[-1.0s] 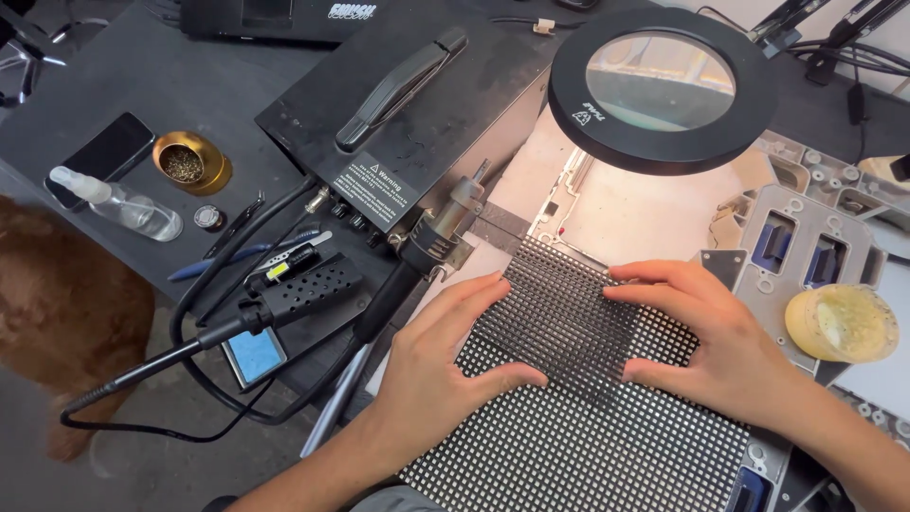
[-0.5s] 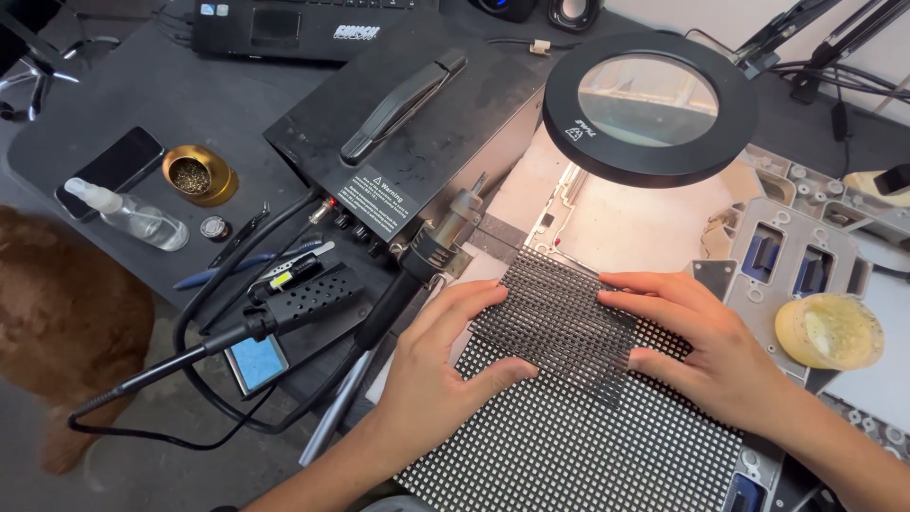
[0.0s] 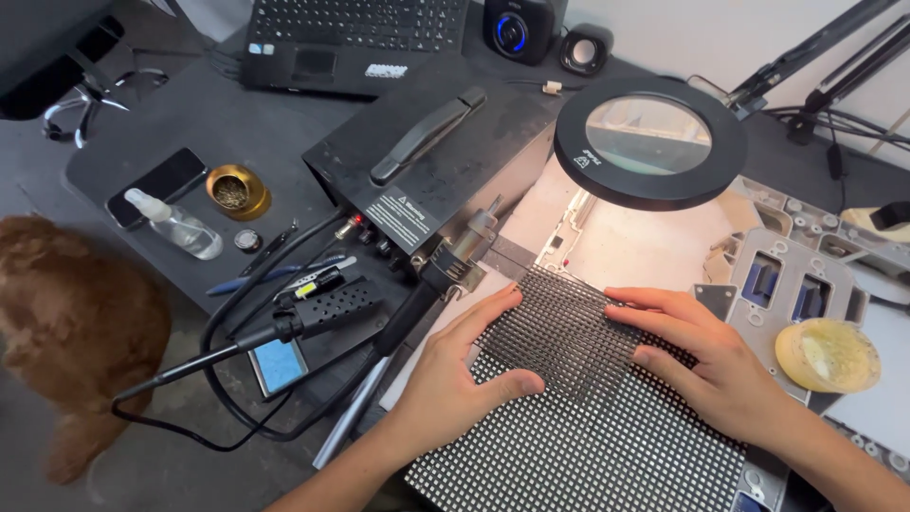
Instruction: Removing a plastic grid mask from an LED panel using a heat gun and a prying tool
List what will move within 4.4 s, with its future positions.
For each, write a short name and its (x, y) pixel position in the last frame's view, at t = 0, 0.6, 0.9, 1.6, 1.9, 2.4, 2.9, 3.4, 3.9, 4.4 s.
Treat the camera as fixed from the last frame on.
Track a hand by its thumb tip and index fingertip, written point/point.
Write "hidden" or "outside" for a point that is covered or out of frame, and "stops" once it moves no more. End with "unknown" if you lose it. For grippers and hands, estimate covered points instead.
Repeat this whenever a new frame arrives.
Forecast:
black plastic grid mask: (560, 337) (564, 342) (563, 341) (571, 331) (586, 297) (612, 258) (618, 249) (604, 250) (647, 247) (620, 303)
left hand: (543, 380)/(521, 296) (543, 390)/(523, 297) (543, 391)/(522, 296) (544, 378)/(518, 280) (546, 367)/(516, 269) (556, 366)/(516, 264) (580, 390)/(533, 270) (579, 396)/(536, 270) (581, 394)/(535, 265) (555, 379)/(526, 270)
right hand: (637, 350)/(605, 311) (636, 351)/(605, 310) (634, 353)/(603, 312) (641, 345)/(607, 312) (642, 336)/(611, 303) (649, 311)/(638, 317) (648, 303)/(631, 303) (647, 299)/(649, 321) (693, 299)/(677, 296) (686, 343)/(672, 328)

